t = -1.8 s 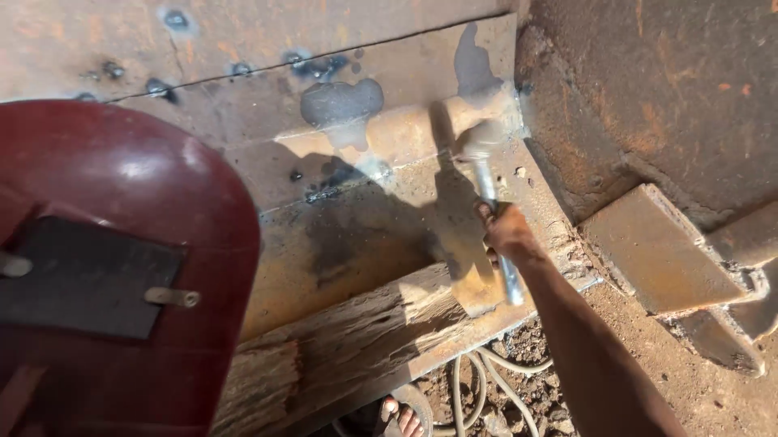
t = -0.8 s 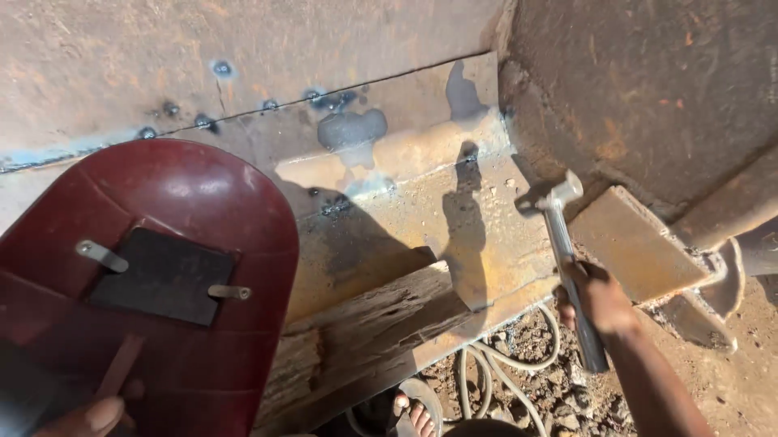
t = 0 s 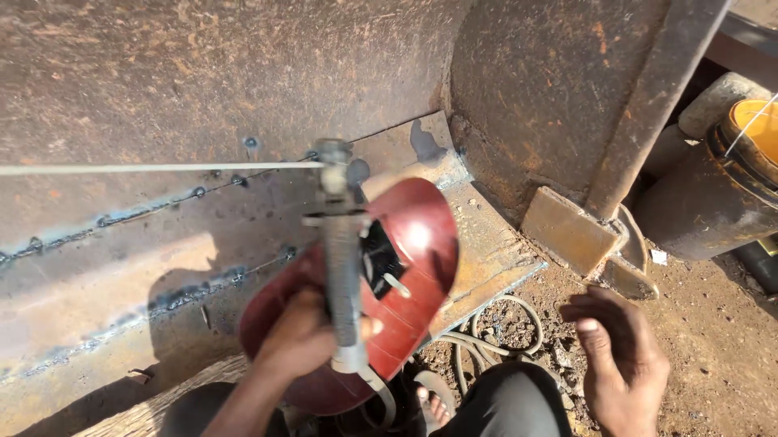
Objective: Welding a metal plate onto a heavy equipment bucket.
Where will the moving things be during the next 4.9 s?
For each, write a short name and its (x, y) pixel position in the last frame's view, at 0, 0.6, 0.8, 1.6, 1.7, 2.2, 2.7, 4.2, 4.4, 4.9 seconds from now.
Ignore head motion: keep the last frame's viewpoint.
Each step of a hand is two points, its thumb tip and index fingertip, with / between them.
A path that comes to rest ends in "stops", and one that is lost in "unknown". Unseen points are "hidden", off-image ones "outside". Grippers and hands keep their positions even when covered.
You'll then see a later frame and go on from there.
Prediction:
red handheld welding shield: (365, 291) (364, 260) (318, 182) (317, 175) (320, 178) (372, 217) (376, 228) (331, 186) (352, 202) (380, 225)
electrode holder with welding rod: (342, 261) (623, 298) (594, 287) (479, 283) stops
left hand: (375, 324)/(369, 305) (379, 257)/(356, 253) (336, 194)/(324, 198) (318, 183)/(319, 207) (321, 187)/(320, 210) (363, 223)/(355, 241) (369, 234)/(358, 251) (331, 198)/(329, 220) (346, 212)/(340, 231) (373, 234)/(362, 254)
right hand: (574, 326)/(574, 300) (651, 289)/(607, 285) (599, 270)/(593, 278) (460, 276)/(486, 279) (460, 275)/(484, 279) (462, 276)/(482, 279) (459, 280)/(480, 280) (467, 275)/(480, 276) stops

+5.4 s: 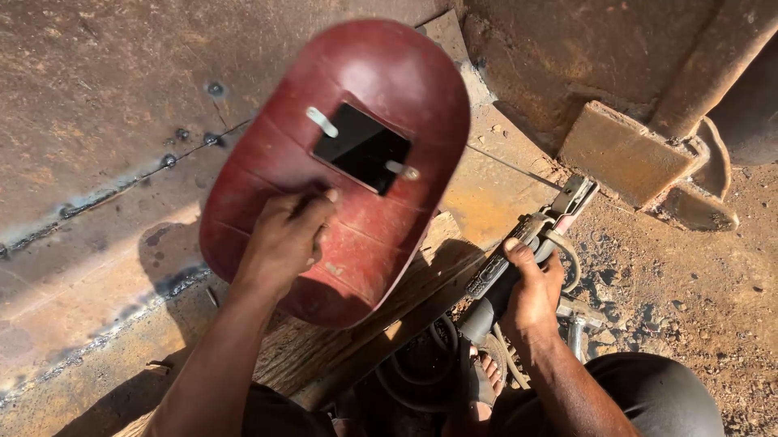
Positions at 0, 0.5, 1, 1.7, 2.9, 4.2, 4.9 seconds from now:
red handheld welding shield: (337, 176) (282, 156) (354, 189) (376, 206) (286, 126) (398, 188) (364, 160)
left hand: (336, 195)/(334, 222) (285, 167)/(292, 202) (347, 201)/(344, 229) (371, 220)/(357, 247) (304, 139)/(306, 171) (401, 214)/(385, 230) (374, 191)/(370, 202)
right hand: (511, 251)/(538, 246) (505, 244)/(516, 239) (501, 247)/(514, 243) (503, 249)/(512, 242) (511, 247)/(547, 254) (500, 248)/(516, 248) (515, 245)/(528, 241)

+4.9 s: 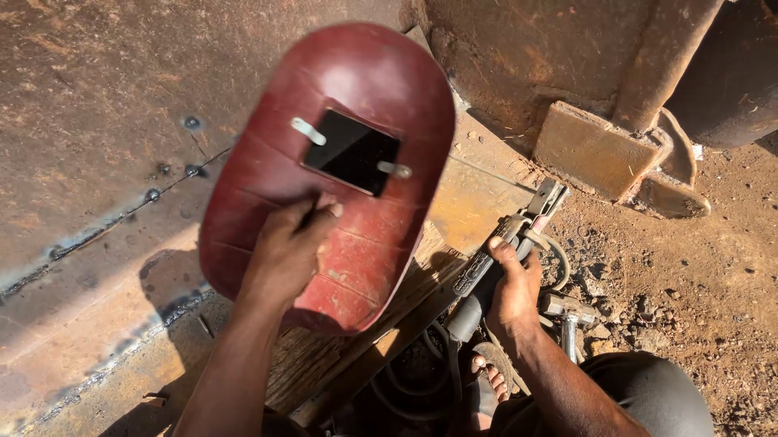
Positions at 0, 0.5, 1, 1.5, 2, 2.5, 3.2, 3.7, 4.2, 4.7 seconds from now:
red handheld welding shield: (331, 180) (250, 175) (261, 172) (352, 205) (369, 219) (337, 192) (267, 171) (357, 206) (362, 209) (255, 175)
electrode holder with welding rod: (507, 252) (496, 250) (496, 255) (492, 257) (492, 256) (504, 253) (493, 251) (489, 256) (486, 253) (493, 247)
left hand: (342, 208)/(341, 219) (262, 184)/(268, 217) (274, 182)/(279, 217) (349, 226)/(348, 238) (371, 240)/(359, 258) (341, 214)/(340, 226) (278, 180)/(284, 215) (354, 226)/(348, 244) (361, 231)/(350, 249) (267, 182)/(274, 211)
right hand: (492, 249)/(508, 243) (486, 237)/(499, 241) (484, 244)/(505, 249) (483, 245)/(497, 247) (481, 248)/(493, 249) (493, 245)/(497, 239) (477, 244)/(505, 249) (475, 246)/(491, 245) (476, 250)/(485, 243) (481, 237)/(490, 235)

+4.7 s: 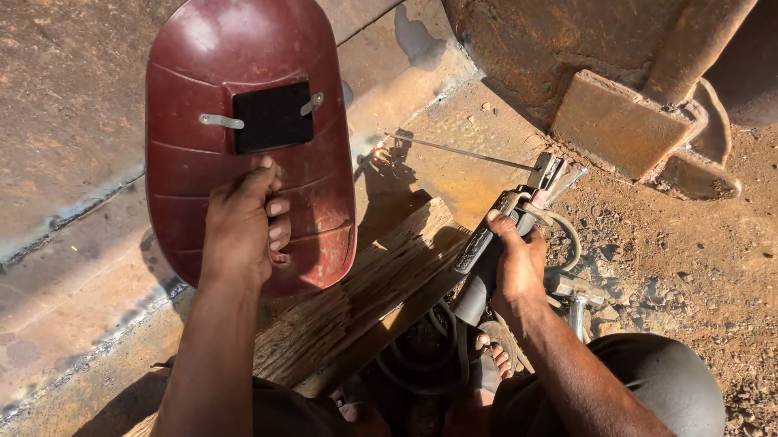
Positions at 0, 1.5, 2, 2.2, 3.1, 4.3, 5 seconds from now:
red handheld welding shield: (254, 149) (351, 172) (257, 146) (268, 148) (387, 191) (263, 146) (375, 179)
left hand: (268, 157)/(276, 188) (352, 195)/(350, 214) (268, 152)/(274, 182) (281, 154)/(285, 188) (386, 213)/(374, 233) (275, 154)/(284, 187) (375, 203)/(365, 229)
right hand: (495, 217)/(504, 215) (500, 222)/(514, 221) (507, 220)/(495, 230) (503, 218)/(496, 225) (497, 222)/(507, 228) (493, 220)/(509, 223) (489, 218)/(496, 220)

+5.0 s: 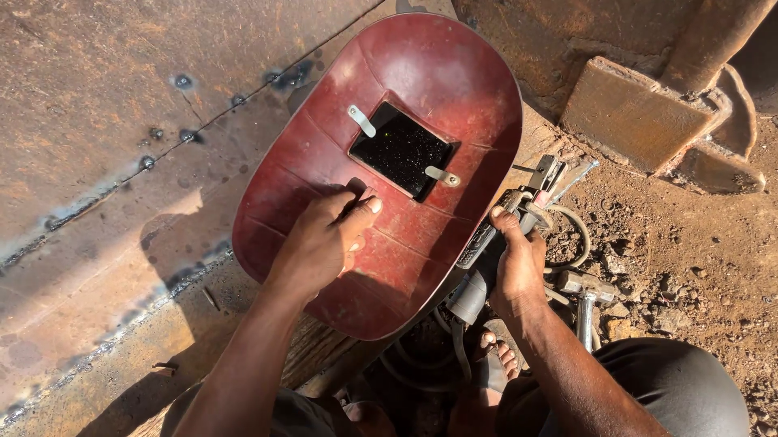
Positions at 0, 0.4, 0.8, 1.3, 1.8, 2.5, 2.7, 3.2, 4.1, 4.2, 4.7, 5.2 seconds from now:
red handheld welding shield: (378, 176) (377, 177) (345, 161) (270, 144) (347, 162) (383, 176) (383, 176) (296, 144) (323, 152) (347, 158) (389, 176) (384, 170)
electrode holder with welding rod: (506, 228) (506, 230) (516, 227) (511, 228) (508, 230) (506, 229) (505, 229) (527, 218) (508, 228) (506, 228) (507, 227) (519, 223)
left hand: (378, 201)/(368, 227) (378, 203)/(366, 231) (350, 184)/(349, 207) (281, 153)/(293, 188) (346, 181)/(344, 210) (383, 203)/(372, 231) (383, 204)/(374, 230) (313, 165)/(317, 197) (330, 170)/(329, 201) (349, 182)/(351, 201) (390, 207)/(377, 226) (385, 201)/(374, 226)
right hand: (497, 215)/(505, 216) (496, 217)/(506, 219) (511, 216)/(516, 214) (501, 223)/(533, 232) (496, 224)/(533, 233) (495, 220)/(502, 216) (495, 221)/(502, 218) (524, 205)/(526, 205) (500, 218)/(521, 223) (497, 220)/(529, 229) (498, 219)/(502, 216) (506, 214)/(522, 213)

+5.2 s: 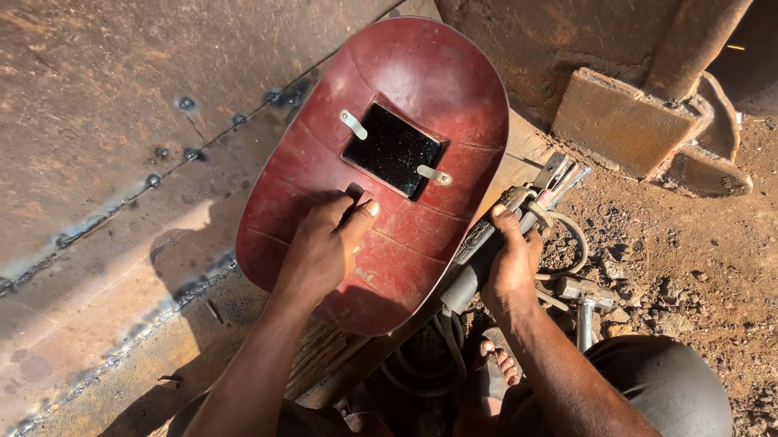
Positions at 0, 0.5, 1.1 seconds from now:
red handheld welding shield: (372, 176) (285, 185) (270, 153)
electrode holder with welding rod: (508, 225) (496, 240) (507, 238)
left hand: (373, 206)/(364, 230) (307, 195)/(305, 230) (287, 153)/(289, 184)
right hand: (494, 216)/(512, 215) (513, 209)/(493, 217) (497, 230)/(540, 225)

